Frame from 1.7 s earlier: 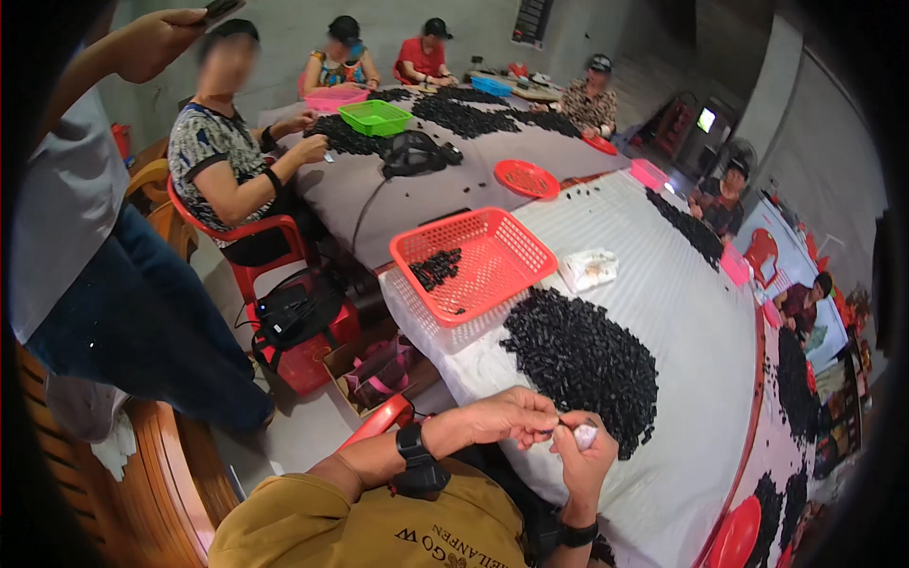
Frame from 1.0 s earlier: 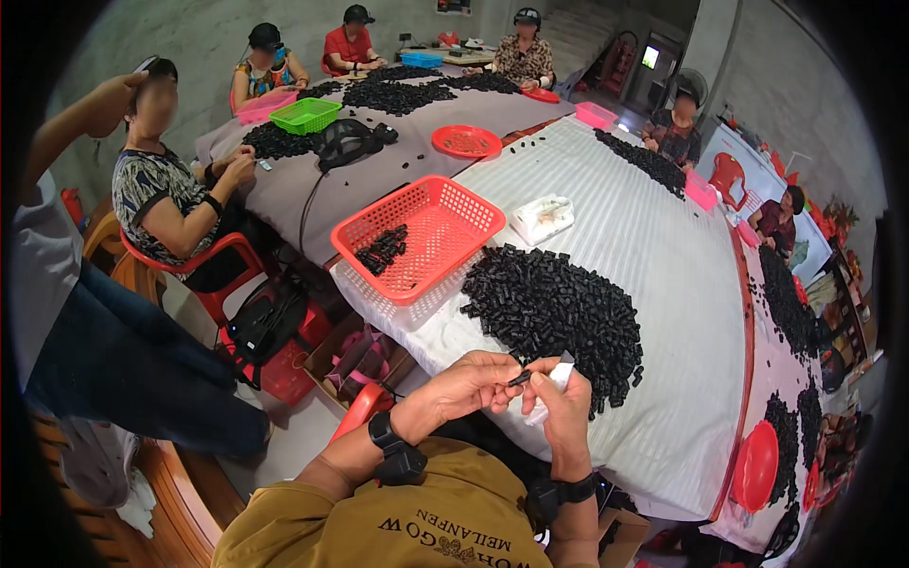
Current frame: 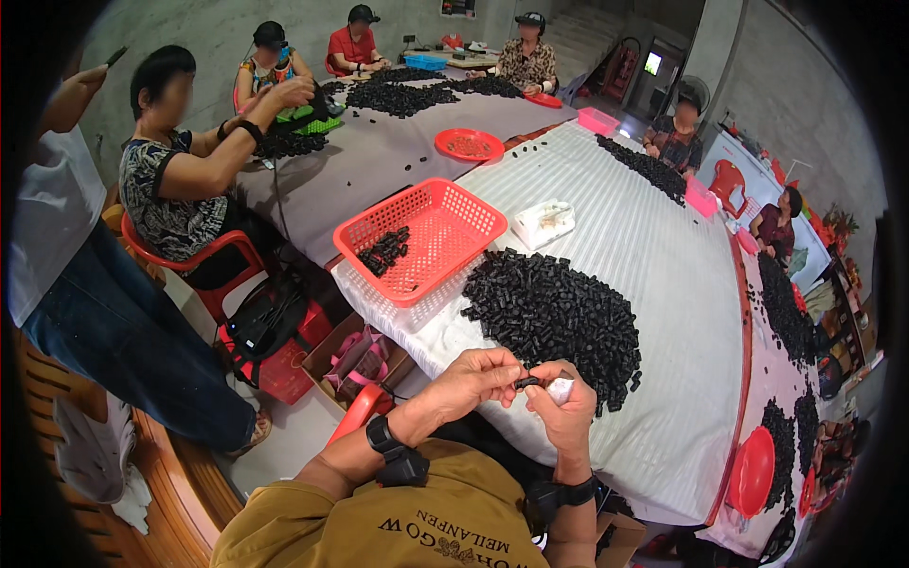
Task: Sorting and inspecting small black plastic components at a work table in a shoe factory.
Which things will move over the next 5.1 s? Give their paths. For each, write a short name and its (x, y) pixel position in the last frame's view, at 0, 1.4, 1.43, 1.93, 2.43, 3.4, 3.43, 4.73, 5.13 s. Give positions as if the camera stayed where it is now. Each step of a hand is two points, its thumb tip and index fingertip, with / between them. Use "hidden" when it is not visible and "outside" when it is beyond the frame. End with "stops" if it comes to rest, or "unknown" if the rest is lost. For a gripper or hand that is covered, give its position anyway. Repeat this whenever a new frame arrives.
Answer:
small blade with white wrapped handle: (560, 389) (557, 376) (556, 378) (536, 387) (532, 386) (535, 392) (534, 392) (546, 383) (547, 382)
right hand: (528, 387)/(534, 374) (555, 376)/(554, 362) (552, 378)/(550, 365) (529, 385)/(526, 383) (529, 384)/(524, 389) (533, 384)/(523, 392) (533, 384)/(523, 391) (525, 383)/(530, 386) (536, 382)/(534, 380)

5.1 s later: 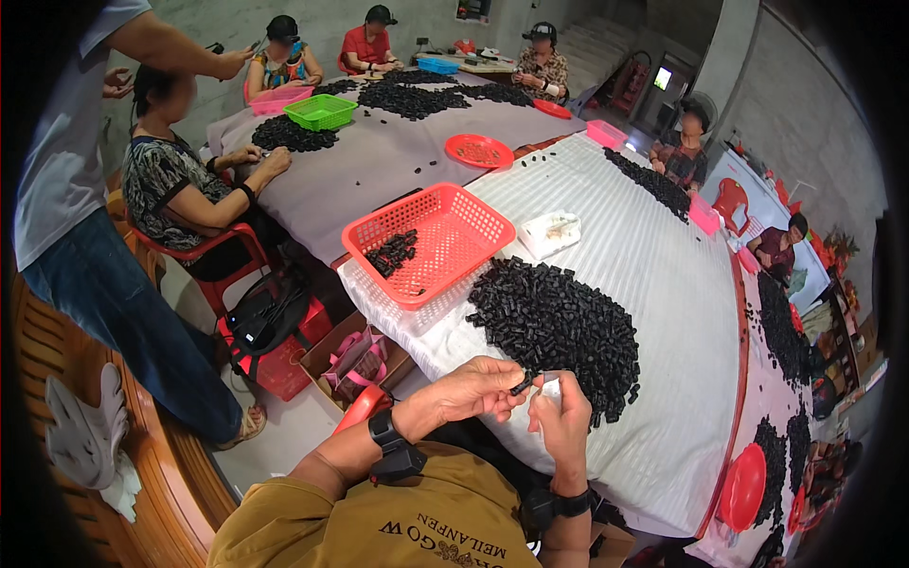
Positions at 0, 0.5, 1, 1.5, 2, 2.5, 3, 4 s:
right hand: (539, 390)/(537, 388) (533, 391)/(526, 401) (527, 397)/(529, 408) (531, 397)/(538, 385) (527, 386)/(532, 384) (537, 391)/(530, 402) stops

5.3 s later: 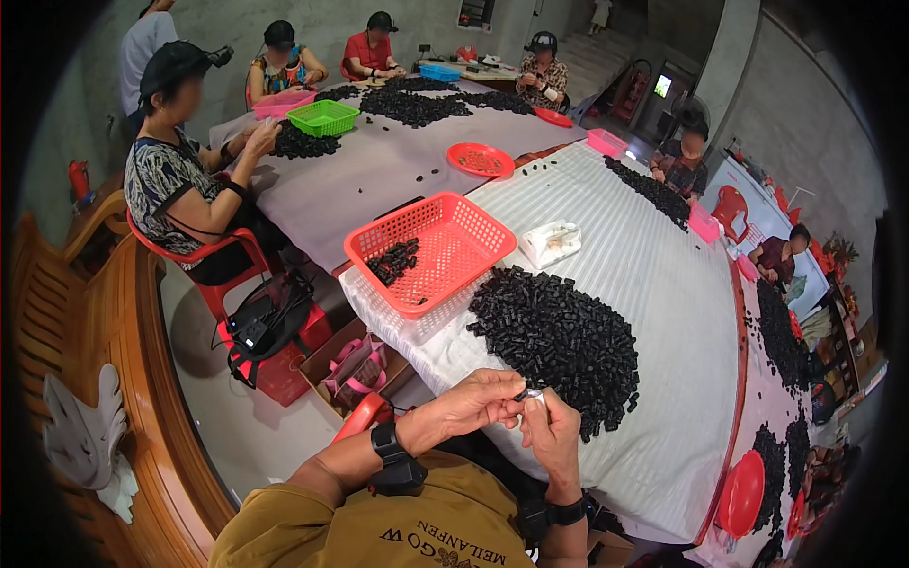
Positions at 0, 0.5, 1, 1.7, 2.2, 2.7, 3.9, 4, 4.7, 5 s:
small blade with white wrapped handle: (537, 399) (539, 399) (537, 399) (573, 396) (572, 400) (544, 391) (558, 401) stops
small black plastic component: (521, 395) (521, 395) (521, 395) (439, 276) hidden hidden hidden hidden hidden hidden
left hand: (520, 378)/(519, 395) (520, 381)/(520, 396) (519, 379)/(520, 395) (438, 280)/(435, 286) (466, 327)/(465, 320) (462, 327)/(461, 317) (526, 387)/(525, 403) stops
right hand: (529, 400)/(531, 417) (533, 399)/(529, 416) (530, 399)/(528, 415) (573, 387)/(556, 401) (570, 390)/(555, 403) (540, 389)/(527, 400) (531, 400)/(538, 397) (532, 399)/(538, 397) (533, 399)/(539, 396) (547, 396)/(541, 399)

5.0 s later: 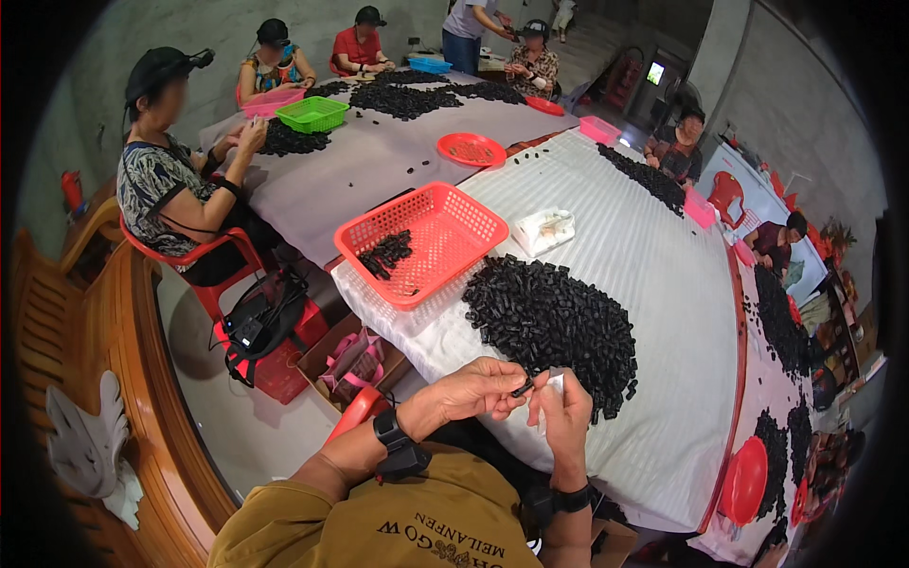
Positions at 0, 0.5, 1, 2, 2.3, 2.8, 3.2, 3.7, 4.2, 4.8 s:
small blade with white wrapped handle: (554, 385) (537, 386) stops
right hand: (542, 384)/(537, 388) (529, 387)/(532, 403) stops

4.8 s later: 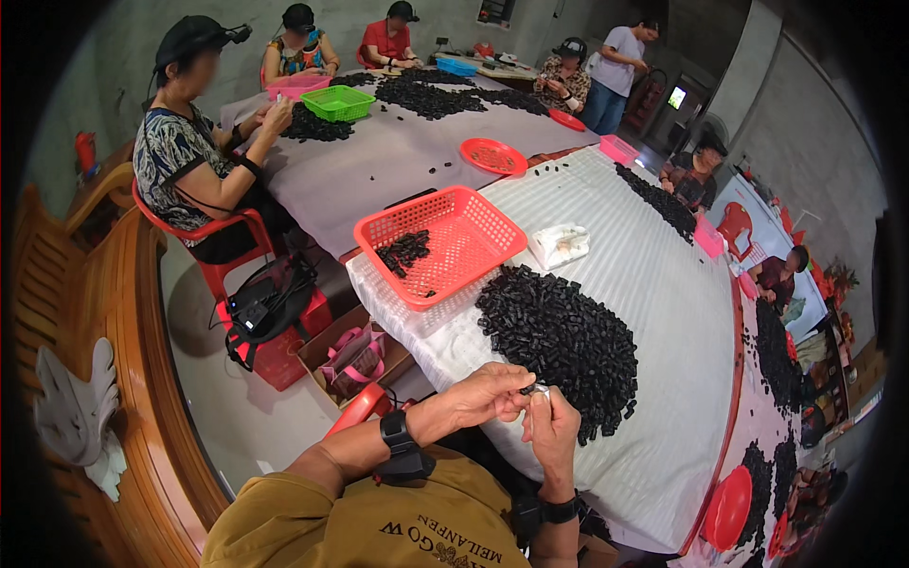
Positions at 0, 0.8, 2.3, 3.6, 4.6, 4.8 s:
small blade with white wrapped handle: (543, 393) (542, 393) (565, 400) (543, 392) (601, 396) (604, 396)
left hand: (531, 371)/(522, 389) (528, 371)/(520, 388) (534, 385)/(548, 399) (522, 370)/(527, 385) (484, 306)/(480, 313) (448, 274)/(439, 270)
right hand: (537, 392)/(534, 413) (535, 392)/(531, 413) (540, 397)/(539, 392) (537, 396)/(539, 387) (585, 389)/(586, 387) (590, 388)/(588, 386)

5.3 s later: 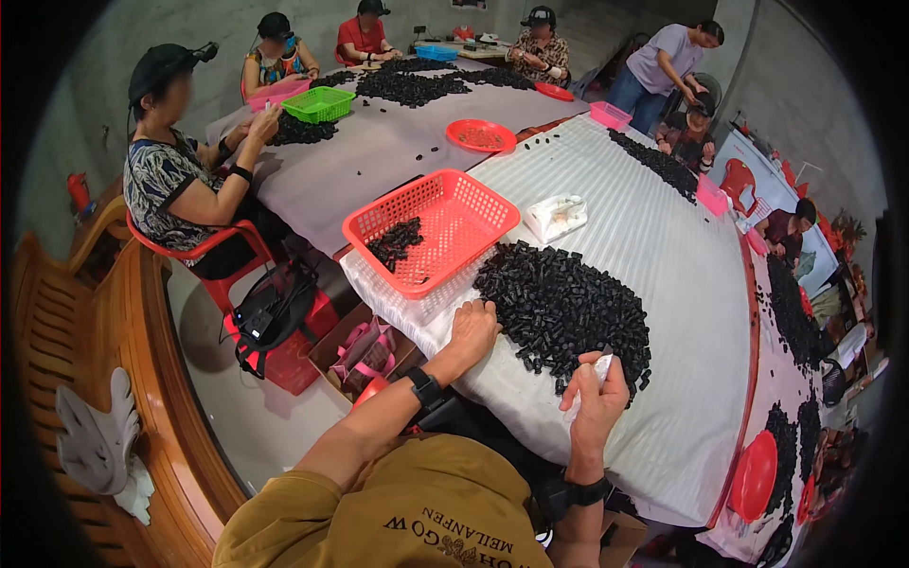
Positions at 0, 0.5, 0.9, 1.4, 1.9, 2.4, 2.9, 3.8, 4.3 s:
small blade with white wrapped handle: (601, 369) (583, 364) (569, 373) (567, 371) (558, 373) (546, 373) (549, 372) (548, 370) (542, 372)
small black plastic component: hidden (518, 347) (539, 384) (537, 374) (530, 363) stops
left hand: (500, 327)/(489, 313) (516, 347)/(506, 344) (535, 384)/(538, 388) (532, 365)/(535, 379) (526, 353)/(533, 368) (526, 354)/(527, 366) stops
right hand: (587, 364)/(583, 360) (561, 365)/(567, 362) (542, 377)/(547, 368) (542, 374)/(547, 367) (551, 371)/(547, 384) (536, 376)/(542, 389) (538, 372)/(539, 385) stops

